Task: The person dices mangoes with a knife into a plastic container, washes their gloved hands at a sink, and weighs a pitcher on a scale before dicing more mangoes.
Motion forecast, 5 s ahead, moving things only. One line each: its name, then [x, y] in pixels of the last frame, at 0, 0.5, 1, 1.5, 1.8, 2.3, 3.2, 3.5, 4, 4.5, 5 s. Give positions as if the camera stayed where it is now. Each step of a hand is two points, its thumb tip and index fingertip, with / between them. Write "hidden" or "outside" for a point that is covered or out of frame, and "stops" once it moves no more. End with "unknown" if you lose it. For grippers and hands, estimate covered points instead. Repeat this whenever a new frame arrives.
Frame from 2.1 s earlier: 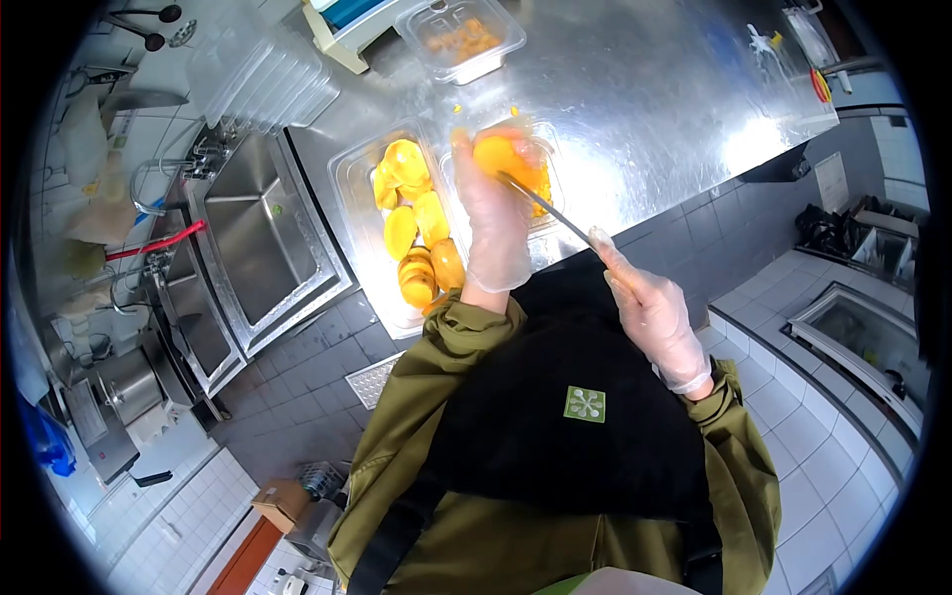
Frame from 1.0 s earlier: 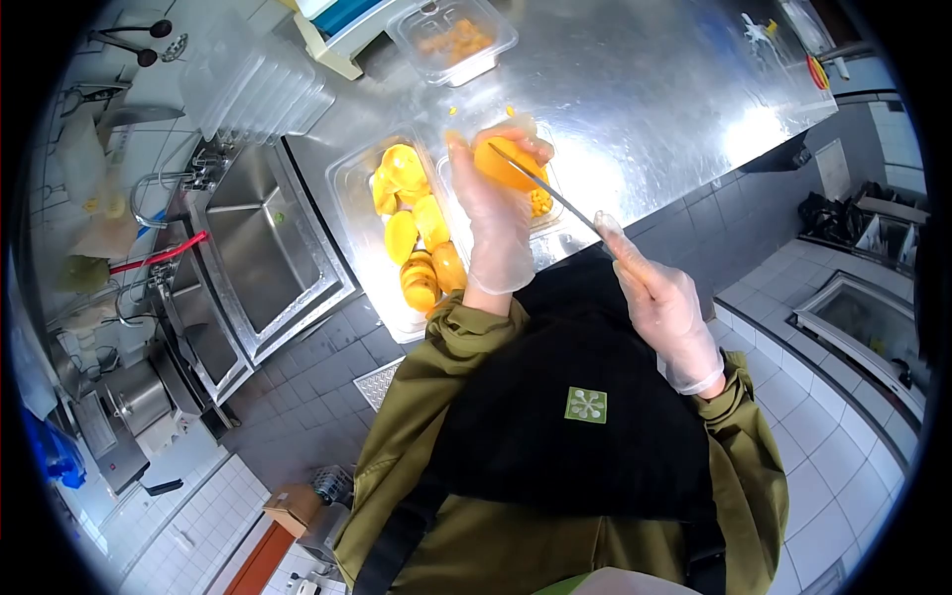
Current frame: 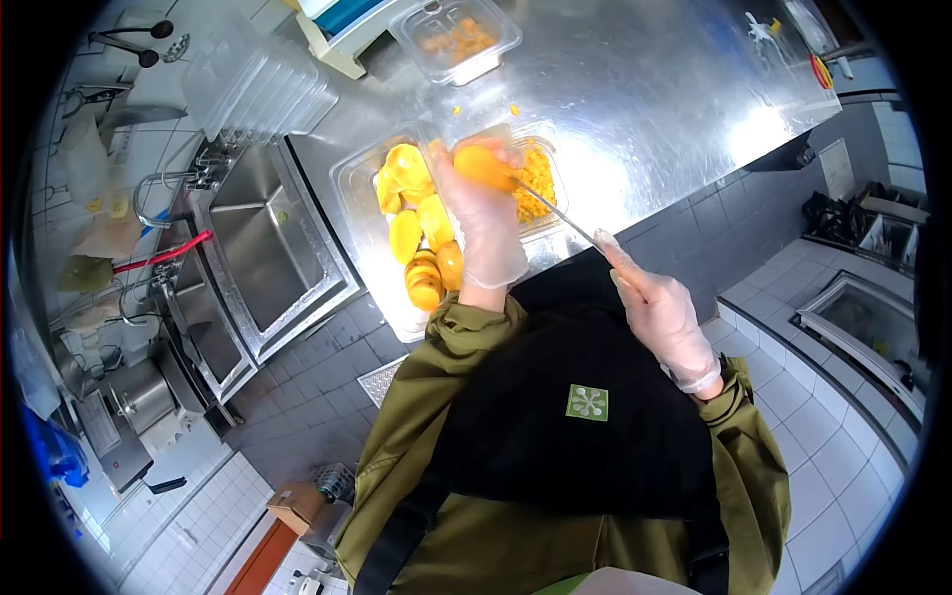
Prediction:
large kitchen knife: [564, 217] [559, 207] [574, 139] [552, 176] [545, 176] [539, 183] [532, 186] [536, 188] [531, 197] [554, 173] [558, 169]
mango half: [485, 167] [488, 166] [510, 172] [524, 172] [517, 176] [521, 176] [526, 172] [528, 178] [533, 180] [534, 184] [535, 192]
left hand: [435, 149]/[485, 142] [438, 146]/[491, 144] [487, 148]/[521, 141] [476, 159]/[508, 145] [477, 161]/[508, 145] [472, 168]/[508, 152] [468, 166]/[519, 141] [473, 161]/[527, 141] [473, 164]/[532, 144] [481, 167]/[533, 150] [500, 170]/[534, 154]
right hand: [620, 280]/[607, 242] [614, 274]/[603, 235] [601, 215]/[597, 188] [597, 218]/[605, 225] [590, 214]/[598, 226] [582, 216]/[590, 229] [576, 215]/[590, 245] [576, 216]/[583, 242] [577, 226]/[588, 255] [601, 217]/[605, 230] [604, 207]/[620, 227]

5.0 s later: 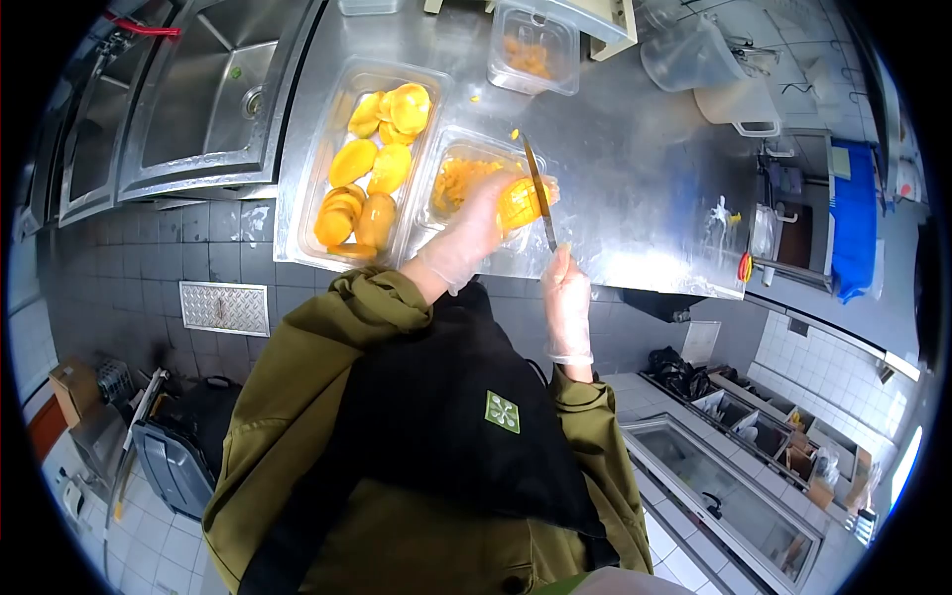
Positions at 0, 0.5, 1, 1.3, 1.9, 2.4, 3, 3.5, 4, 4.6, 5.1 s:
large kitchen knife: [541, 199] [544, 201] [537, 210] [543, 207] [552, 180] [537, 169] [603, 177] [527, 180] [506, 178] [495, 157] [492, 183]
mango half: [524, 202] [528, 202] [524, 209] [528, 210] [521, 201] [514, 215] [536, 223] [501, 174] [506, 171] [493, 182] [496, 185]
left hand: [514, 167]/[543, 176] [522, 173]/[550, 181] [521, 176]/[546, 188] [524, 176]/[552, 188] [508, 176]/[534, 173] [520, 187]/[520, 191] [509, 200]/[523, 191] [488, 174]/[490, 167] [505, 182]/[505, 172] [490, 201]/[488, 188] [492, 200]/[494, 189]
right hand: [560, 249]/[553, 272] [564, 254]/[557, 275] [554, 252]/[550, 265] [561, 254]/[555, 266] [520, 221]/[518, 223] [529, 228]/[524, 213] [581, 222]/[558, 217] [547, 236]/[528, 258] [529, 233]/[514, 250] [504, 208]/[501, 221] [512, 229]/[502, 247]

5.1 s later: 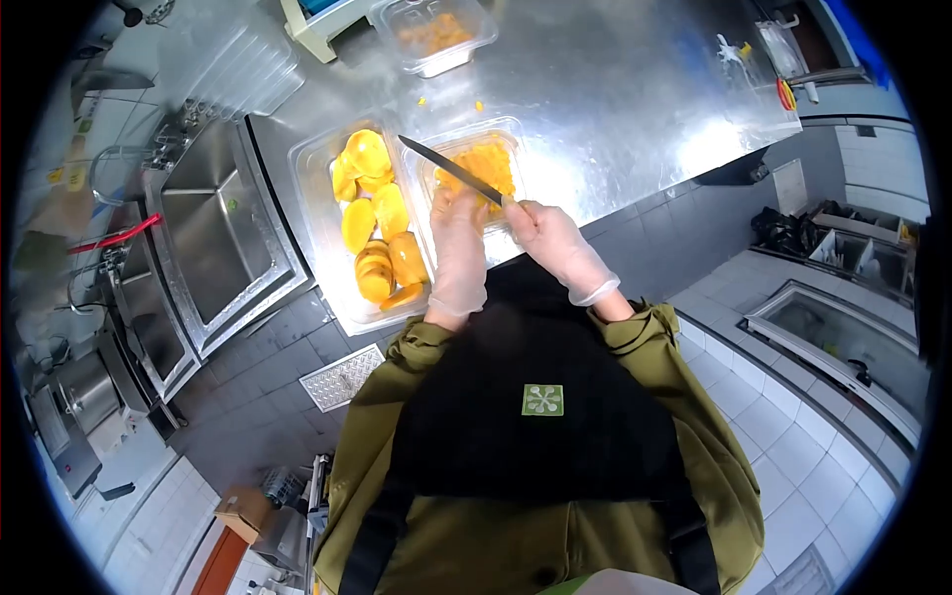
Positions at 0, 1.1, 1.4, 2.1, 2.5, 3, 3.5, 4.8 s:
large kitchen knife: [466, 177] [463, 185] [459, 168] [454, 174] [466, 149] [467, 142] [462, 177] [466, 161]
left hand: [472, 195]/[469, 182] [468, 198]/[468, 184] [484, 204]/[477, 206] [476, 207]/[466, 210] [469, 208]/[463, 210] [468, 209]/[464, 200] [462, 189]/[459, 173] [478, 200]/[472, 196]
right hand: [509, 208]/[516, 226] [501, 210]/[518, 223] [496, 200]/[516, 214] [495, 204]/[513, 219] [503, 184]/[513, 200] [504, 175]/[514, 195] [503, 212]/[514, 226] [506, 191]/[516, 205]

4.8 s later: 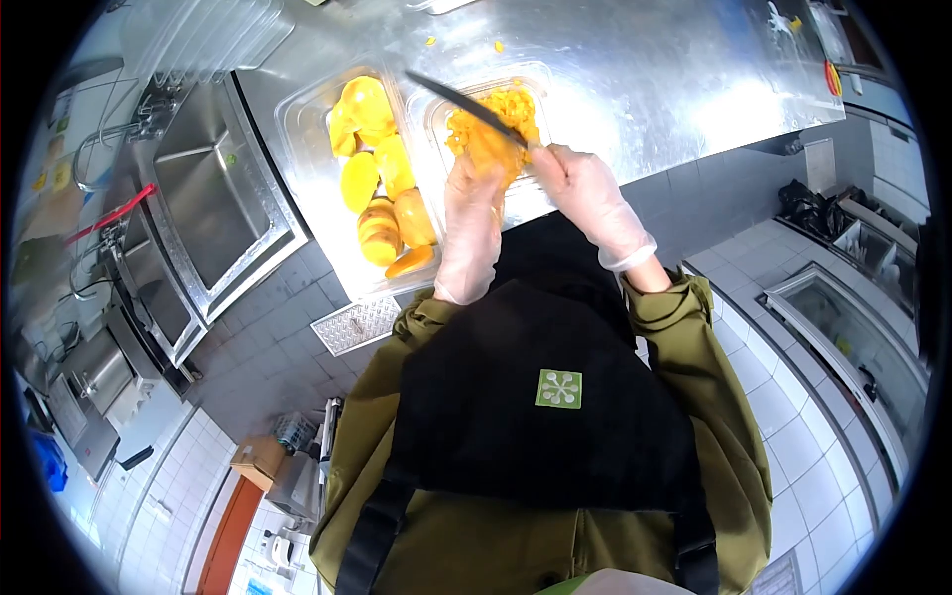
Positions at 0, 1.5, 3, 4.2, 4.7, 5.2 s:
large kitchen knife: [483, 115] [484, 124] [489, 134] [508, 101] [509, 93] [486, 113]
left hand: [498, 167]/[490, 160] [492, 164]/[489, 159] [485, 166]/[480, 158] [478, 162]/[479, 157] [475, 159]/[475, 135] [465, 143]/[467, 141]
right hand: [532, 154]/[543, 169] [536, 158]/[560, 170] [540, 173]/[552, 179] [553, 154]/[544, 178] [529, 158]/[528, 152] [549, 152]/[548, 165]

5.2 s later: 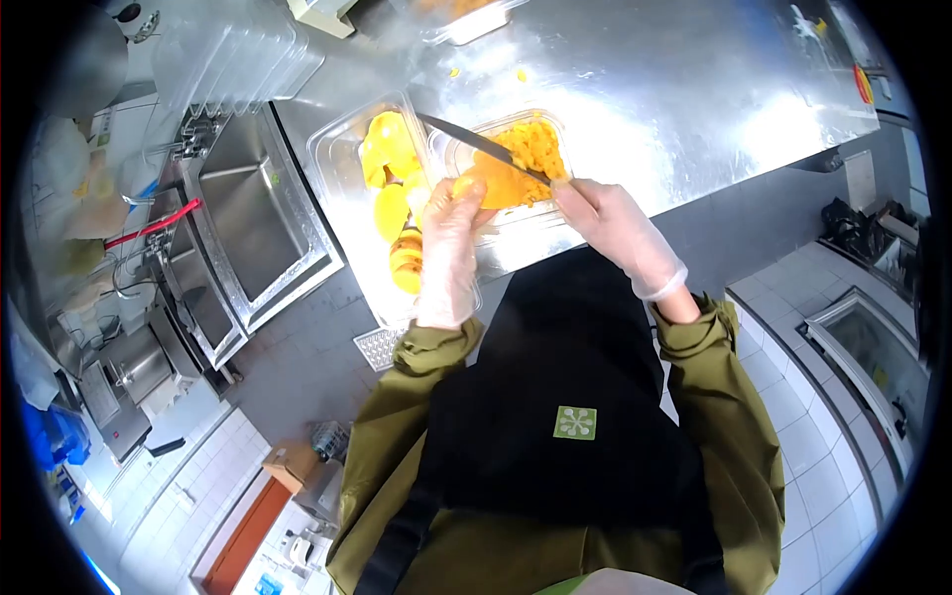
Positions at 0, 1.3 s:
large kitchen knife: [498, 152] [504, 203]
mango half: [497, 181] [502, 204]
left hand: [478, 183]/[481, 180] [512, 205]/[497, 219]
right hand: [560, 191]/[564, 202] [564, 204]/[589, 189]

